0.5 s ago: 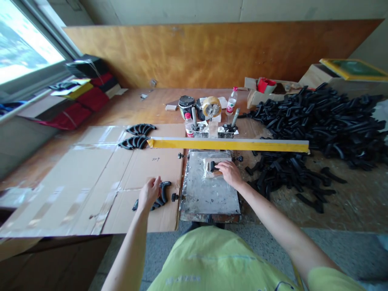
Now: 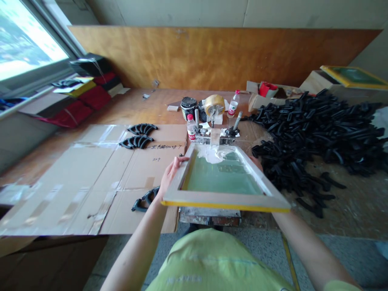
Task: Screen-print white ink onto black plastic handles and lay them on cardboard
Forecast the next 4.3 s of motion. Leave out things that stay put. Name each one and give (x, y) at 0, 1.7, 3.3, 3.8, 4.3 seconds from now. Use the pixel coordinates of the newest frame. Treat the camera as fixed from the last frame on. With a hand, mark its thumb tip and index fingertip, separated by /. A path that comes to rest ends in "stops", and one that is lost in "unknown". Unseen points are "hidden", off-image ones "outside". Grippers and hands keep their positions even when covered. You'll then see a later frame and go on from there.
screen-printing frame with green mesh: (221, 176) (231, 147) stops
white wiping cloth: hidden hidden (242, 134) (222, 177) (195, 196)
curved black plastic handle: hidden (218, 169) hidden (185, 197) (183, 196)
left hand: (178, 159)/(188, 161) (177, 141)/(184, 141) unknown
right hand: (242, 160)/(238, 156) (232, 160)/(232, 158) (244, 131)/(244, 131) (227, 179)/(222, 173) (200, 205)/(188, 200)

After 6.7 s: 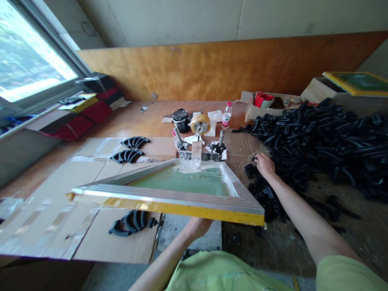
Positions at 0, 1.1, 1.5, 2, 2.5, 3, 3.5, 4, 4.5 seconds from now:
screen-printing frame with green mesh: (182, 184) (200, 204) (200, 208) (202, 204) (204, 209) (223, 165) (233, 152) stops
small wooden squeegee: (196, 151) (196, 151) (196, 169) (190, 189) (196, 160) (196, 148) stops
curved black plastic handle: hidden hidden hidden hidden hidden (202, 191) (136, 236) (107, 246) (103, 242)
right hand: (257, 161)/(254, 159) (228, 185)/(224, 181) (196, 172)/(195, 168) (197, 193)/(195, 195) (196, 164)/(193, 151) (209, 194)/(207, 189) (137, 242)/(137, 232) (136, 224)/(144, 219) (131, 232)/(139, 221)

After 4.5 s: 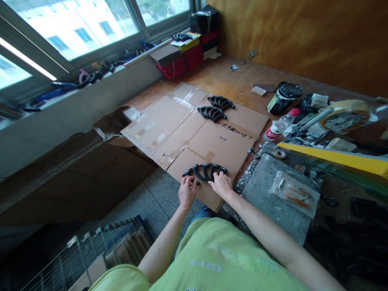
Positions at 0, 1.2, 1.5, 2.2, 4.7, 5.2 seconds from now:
screen-printing frame with green mesh: (343, 168) (343, 168) (343, 168) (343, 168) (343, 168) (307, 164)
bunch of curved black handles: (206, 171) (203, 166) (203, 162) (204, 121) (212, 130) (212, 130)
curved black plastic handle: (190, 175) (189, 165) (189, 160) (194, 117) (203, 128) (203, 128)
curved black plastic handle: hidden hidden hidden hidden (307, 199) (298, 193)
left hand: (196, 180)/(195, 179) (208, 179)/(204, 170) (208, 173)/(206, 169) (207, 132)/(204, 128) unknown
right hand: (210, 182)/(215, 177) (210, 176)/(213, 171) (209, 172)/(210, 171) (202, 134)/(205, 131) (310, 204)/(306, 197) (299, 200)/(298, 188)

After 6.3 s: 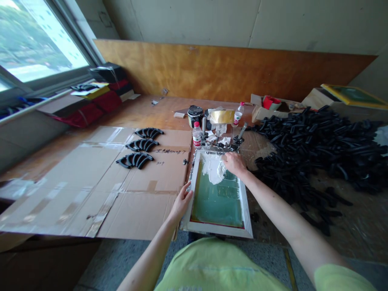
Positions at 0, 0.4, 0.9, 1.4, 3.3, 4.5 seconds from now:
screen-printing frame with green mesh: (218, 192) (218, 193) (219, 195) (232, 159) (222, 188) (219, 193)
small wooden squeegee: (224, 158) (220, 178) (222, 158) (228, 143) (228, 143) (222, 167)
curved black plastic handle: hidden hidden hidden (223, 176) (168, 204) (168, 204)
left hand: (193, 191)/(191, 184) (193, 191)/(190, 184) (192, 188)/(189, 181) (188, 151)/(193, 150) (186, 169)/(192, 170) (194, 186)/(191, 179)
right hand: (224, 161)/(223, 160) (224, 181)/(219, 183) (219, 166)/(214, 157) (234, 172)/(234, 168) (250, 166)/(245, 162) (218, 172)/(215, 167)

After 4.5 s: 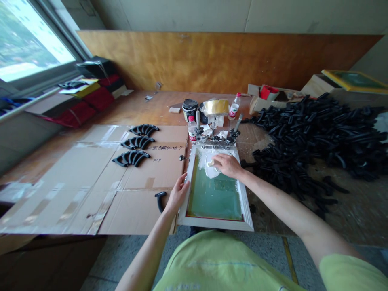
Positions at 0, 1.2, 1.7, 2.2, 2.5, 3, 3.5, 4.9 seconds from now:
screen-printing frame with green mesh: (216, 188) (222, 148) (222, 148) (219, 180) (215, 187) (215, 187) (216, 188) (215, 150)
small wooden squeegee: (213, 162) (222, 137) (222, 137) (222, 137) (217, 148) (218, 172) (217, 150) (220, 139)
curved black plastic handle: hidden (242, 176) (223, 172) hidden hidden hidden hidden (148, 212)
right hand: (214, 167)/(210, 162) (241, 180)/(240, 174) (230, 175)/(221, 172) (242, 163)/(238, 159) (218, 151)/(216, 144) (220, 174)/(218, 176) (215, 155)/(211, 144) (257, 173)/(253, 172)

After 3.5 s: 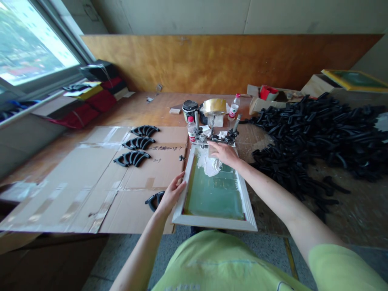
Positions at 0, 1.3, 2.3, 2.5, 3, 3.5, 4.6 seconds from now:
screen-printing frame with green mesh: (215, 188) (214, 150) (215, 185) (213, 186) (213, 185) (214, 187) (236, 148)
small wooden squeegee: (213, 149) (217, 138) (217, 138) (217, 138) (214, 169) (213, 152) (213, 135)
curved black plastic handle: hidden (253, 171) hidden hidden hidden hidden (134, 220)
left hand: (185, 180)/(185, 174) (154, 211)/(151, 223) (179, 177)/(185, 174) (187, 188)/(184, 181) (187, 189)/(186, 183) (185, 186)/(184, 179) (142, 216)/(156, 217)
right hand: (214, 154)/(210, 144) (256, 172)/(252, 172) (240, 157)/(240, 155) (225, 151)/(224, 141) (219, 172)/(215, 174) (212, 158)/(208, 150) (251, 166)/(245, 162)

